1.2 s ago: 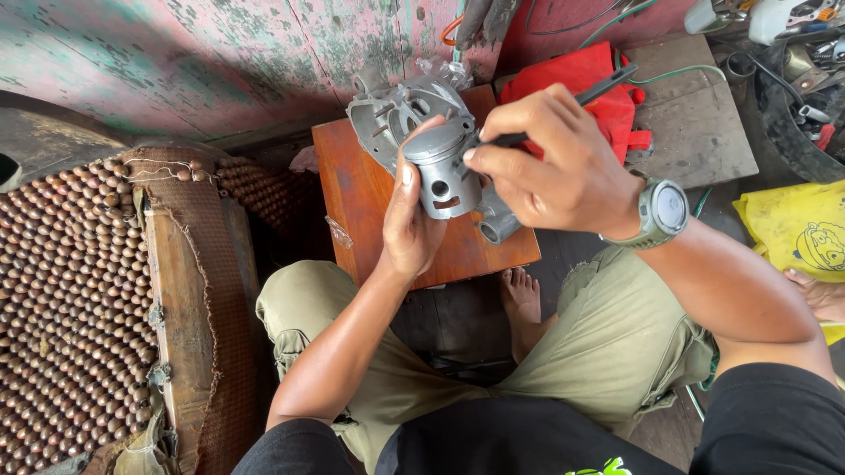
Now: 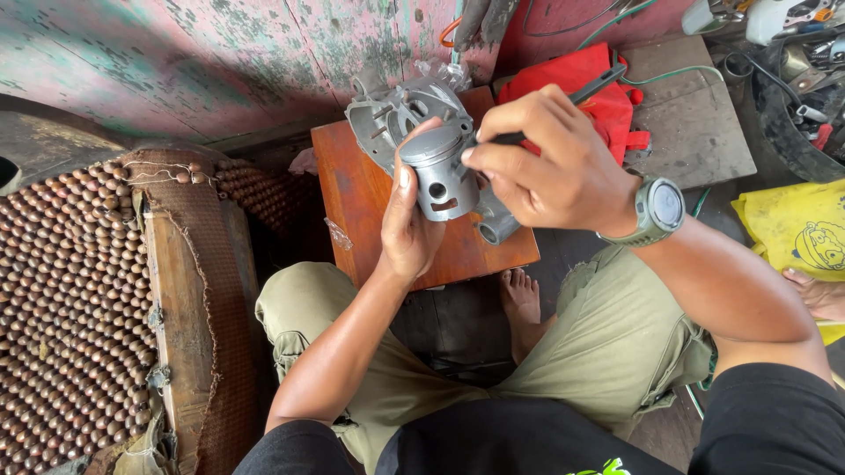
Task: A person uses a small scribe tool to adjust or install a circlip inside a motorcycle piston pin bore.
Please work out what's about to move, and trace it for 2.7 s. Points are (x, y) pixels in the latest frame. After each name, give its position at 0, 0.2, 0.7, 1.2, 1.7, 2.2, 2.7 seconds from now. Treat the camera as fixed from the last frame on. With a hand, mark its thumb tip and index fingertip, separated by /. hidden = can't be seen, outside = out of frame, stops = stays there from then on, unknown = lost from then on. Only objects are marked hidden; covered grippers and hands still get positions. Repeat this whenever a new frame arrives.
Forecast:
thin black scribe tool: (580, 96) (562, 118) (559, 121) (570, 113) (583, 99) stops
right hand: (494, 156)/(473, 154) (476, 185)/(457, 184) (473, 189)/(457, 191) (479, 183)/(462, 178) (487, 162)/(476, 163) (492, 155)/(477, 156) (495, 152)/(475, 154)

